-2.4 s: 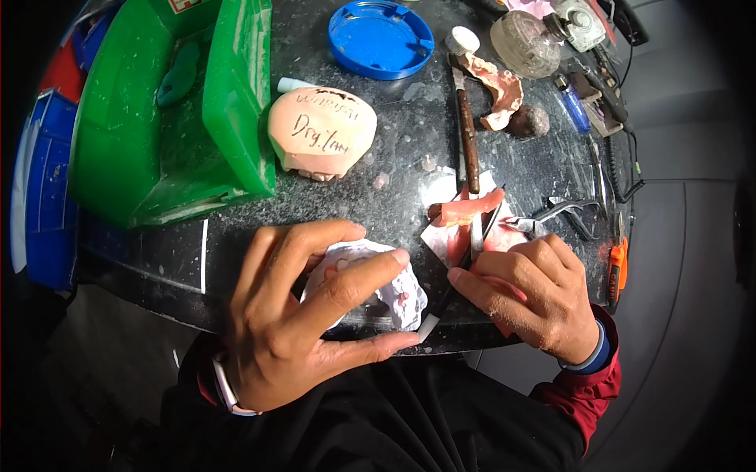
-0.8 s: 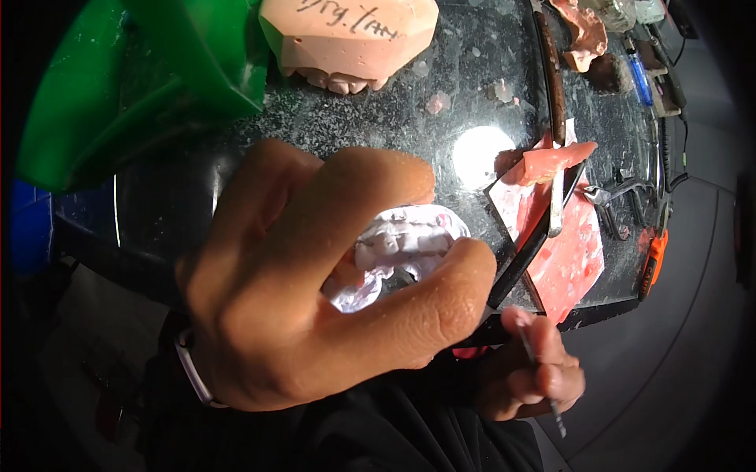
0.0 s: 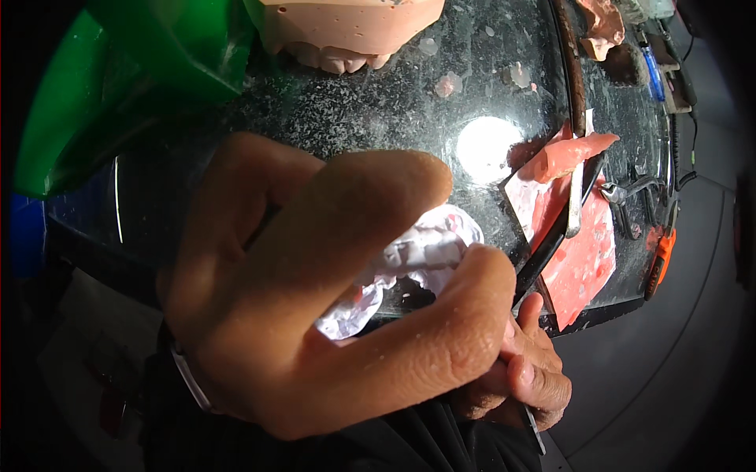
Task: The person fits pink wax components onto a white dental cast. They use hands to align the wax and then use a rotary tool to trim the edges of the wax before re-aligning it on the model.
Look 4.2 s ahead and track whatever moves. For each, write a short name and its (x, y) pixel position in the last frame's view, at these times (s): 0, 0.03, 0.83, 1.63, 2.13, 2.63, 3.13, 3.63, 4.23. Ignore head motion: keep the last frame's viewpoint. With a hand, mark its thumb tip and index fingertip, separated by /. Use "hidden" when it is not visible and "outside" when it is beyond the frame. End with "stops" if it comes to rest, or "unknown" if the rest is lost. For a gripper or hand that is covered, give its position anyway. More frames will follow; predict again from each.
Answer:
white dental cast: (408, 260) (408, 259) (389, 245) (404, 241) (412, 231) (404, 236) (404, 238) (394, 237) (395, 234)
thin metal carving tool: (526, 407) (526, 407) (499, 378) (488, 395) (525, 405) (501, 411) (523, 389) (515, 408) (511, 418)
left hand: (414, 326)/(464, 258) (414, 327)/(463, 259) (425, 326)/(451, 241) (428, 339)/(458, 238) (441, 330)/(487, 231) (425, 334)/(479, 233) (433, 333)/(479, 238) (453, 328)/(479, 233) (431, 327)/(474, 234)
right hand: (437, 379)/(503, 364) (440, 380)/(505, 366) (453, 343)/(486, 344) (426, 342)/(464, 341) (457, 361)/(507, 351) (450, 357)/(475, 351) (466, 361)/(503, 354) (479, 349)/(486, 357) (476, 329)/(500, 338)

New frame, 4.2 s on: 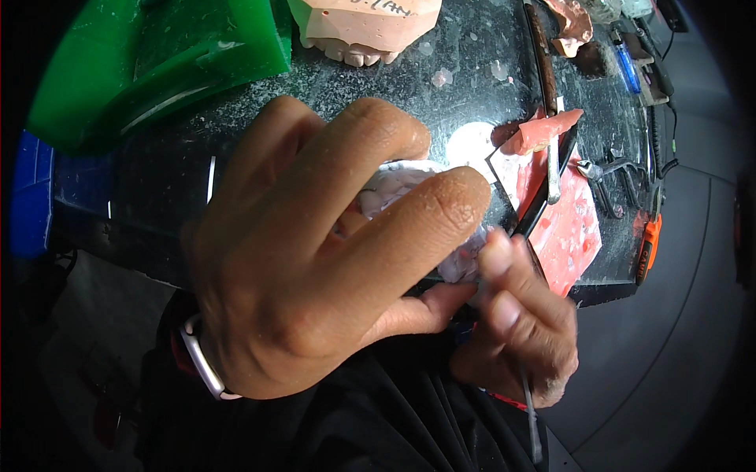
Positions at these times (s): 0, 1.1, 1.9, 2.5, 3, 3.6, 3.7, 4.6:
white dental cast: (402, 197) (436, 221) (409, 229) (390, 234) (384, 232) (391, 233) (389, 233) (377, 246)
thin metal carving tool: (520, 366) (603, 212) stops
curved pink wax piece with teeth: (542, 131) (542, 131) (539, 118) (530, 125) (493, 247) (434, 281) (443, 288) hidden
left hand: (434, 291)/(468, 188) (433, 277)/(454, 172) (422, 291)/(438, 213) (371, 352)/(380, 185) (357, 363)/(419, 189) (391, 358)/(410, 179) (383, 357)/(403, 185) (388, 355)/(403, 191)
right hand: (476, 294)/(499, 290) (636, 219)/(654, 198) (488, 196)/(516, 153) (514, 172)/(551, 149) (458, 287)/(506, 250) (432, 288)/(474, 263) (437, 294)/(482, 268) (458, 241)/(492, 207)

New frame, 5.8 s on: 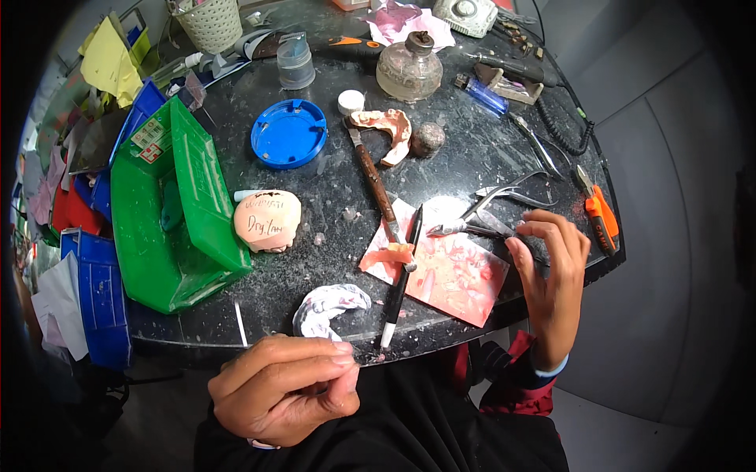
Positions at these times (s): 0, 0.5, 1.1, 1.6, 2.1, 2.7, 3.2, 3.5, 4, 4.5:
white dental cast: (325, 307) (325, 307) (325, 307) (325, 307) (325, 307) (325, 307) (325, 307) (325, 307) (325, 307) (333, 333)
small bent wire clasp: hidden (396, 399) (450, 426) (462, 435) (468, 434) (467, 427) (379, 358) (341, 322) (339, 315) hidden
metal wire cutters: (467, 224) (467, 224) (526, 382) (475, 398) (479, 404) (475, 398) (488, 246) (477, 230) stops
left hand: (363, 361)/(343, 354) (389, 397)/(370, 396) (425, 423)/(403, 425) (450, 427)/(424, 433) (451, 434)/(422, 441) (447, 422)/(427, 431) (342, 343)/(323, 339) (329, 333)/(323, 324) (329, 330)/(324, 312) (368, 391)/(317, 296)
right hand: (518, 245)/(530, 234) (542, 204)/(554, 194) (492, 393)/(515, 357) (437, 421)/(451, 366) (448, 426)/(450, 372) (444, 421)/(442, 369) (491, 265)/(504, 258) (395, 331)/(407, 306) (351, 310)/(358, 308) (357, 307)/(362, 301)

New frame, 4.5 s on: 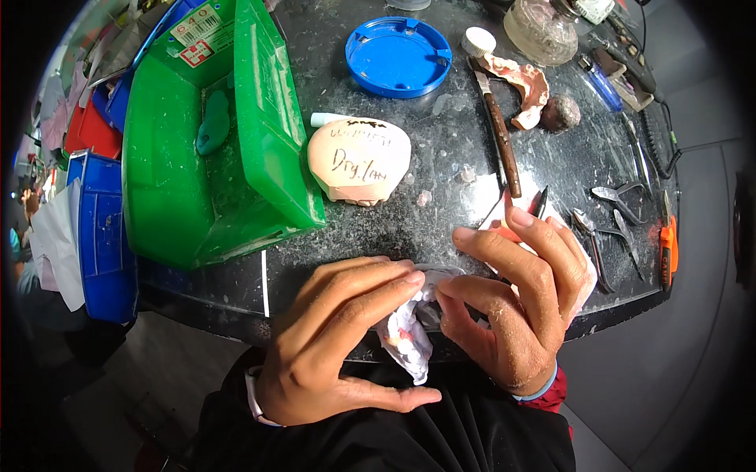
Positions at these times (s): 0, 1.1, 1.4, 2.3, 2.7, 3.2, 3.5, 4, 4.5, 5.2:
white dental cast: (409, 319) (408, 303) (414, 318) (405, 351) (406, 354) (409, 353) (416, 355) (416, 340) (399, 331) (402, 325)
left hand: (435, 394)/(417, 279) (418, 379)/(404, 312) (415, 383)/(406, 341) (428, 396)/(392, 363) (412, 389)/(405, 370) (415, 389)/(396, 368) (418, 388)/(398, 369) (414, 391)/(412, 354) (420, 406)/(397, 324) (417, 399)/(392, 301)
right hand: (446, 292)/(461, 290) (423, 335)/(436, 305) (425, 355)/(439, 329) (410, 381)/(426, 362) (409, 378)/(426, 367) (404, 387)/(433, 370) (397, 391)/(423, 368) (406, 375)/(462, 339) (427, 336)/(444, 317) (561, 275)/(585, 265)

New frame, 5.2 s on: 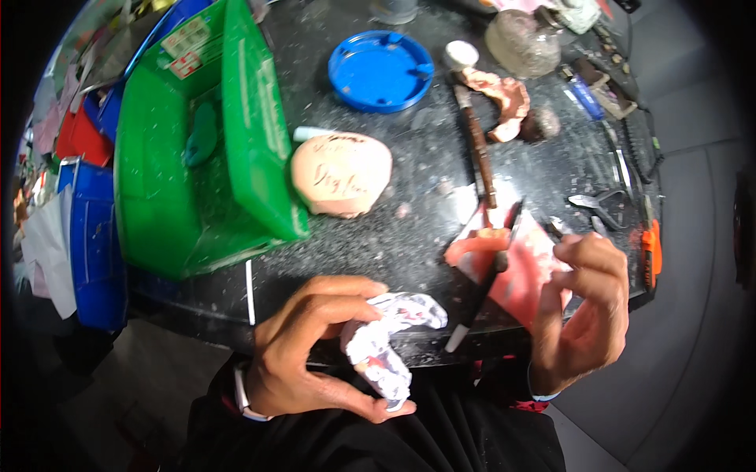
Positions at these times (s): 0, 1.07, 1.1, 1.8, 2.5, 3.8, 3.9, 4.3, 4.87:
white dental cast: (380, 333) (382, 333) (384, 332) (384, 331) (385, 335) (384, 329) (388, 328) (388, 333) (410, 352)
curved pink wax piece with teeth: (477, 244) (455, 349) (432, 359) (381, 344) (377, 344) (392, 334) (396, 333) (405, 334) (416, 371)
left hand: (400, 403)/(371, 310) (405, 395)/(373, 313) (405, 397)/(374, 316) (409, 396)/(379, 318) (407, 402)/(377, 324) (390, 389)/(377, 317) (389, 388)/(379, 321) (394, 387)/(382, 327) (394, 366)/(391, 372)
right hand: (537, 281)/(560, 271) (452, 333)/(482, 294) (429, 365)/(458, 324) (407, 337)/(412, 317) (398, 345)/(407, 316) (400, 355)/(422, 289) (401, 345)/(421, 289) (401, 345)/(415, 301) (404, 381)/(418, 343)

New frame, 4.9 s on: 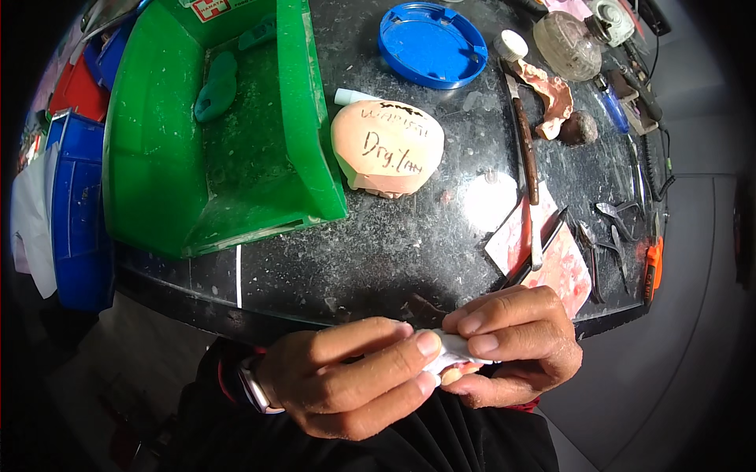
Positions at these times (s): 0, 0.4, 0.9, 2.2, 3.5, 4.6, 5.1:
white dental cast: (449, 352) (449, 348) (434, 335) (418, 333) (454, 393) (463, 363) (446, 365)
curved pink wax piece with teeth: (455, 372) (455, 367) (428, 360) (411, 350) hidden (460, 388) (444, 390)
left hand: (425, 364)/(431, 373) (431, 356)/(436, 367) (418, 383)/(429, 341) unknown
right hand: (437, 382)/(465, 343) (441, 376)/(466, 339) (427, 366)/(447, 342) (422, 349)/(447, 323) (446, 406)/(532, 384) (435, 388)/(506, 380) (425, 390)/(505, 369)

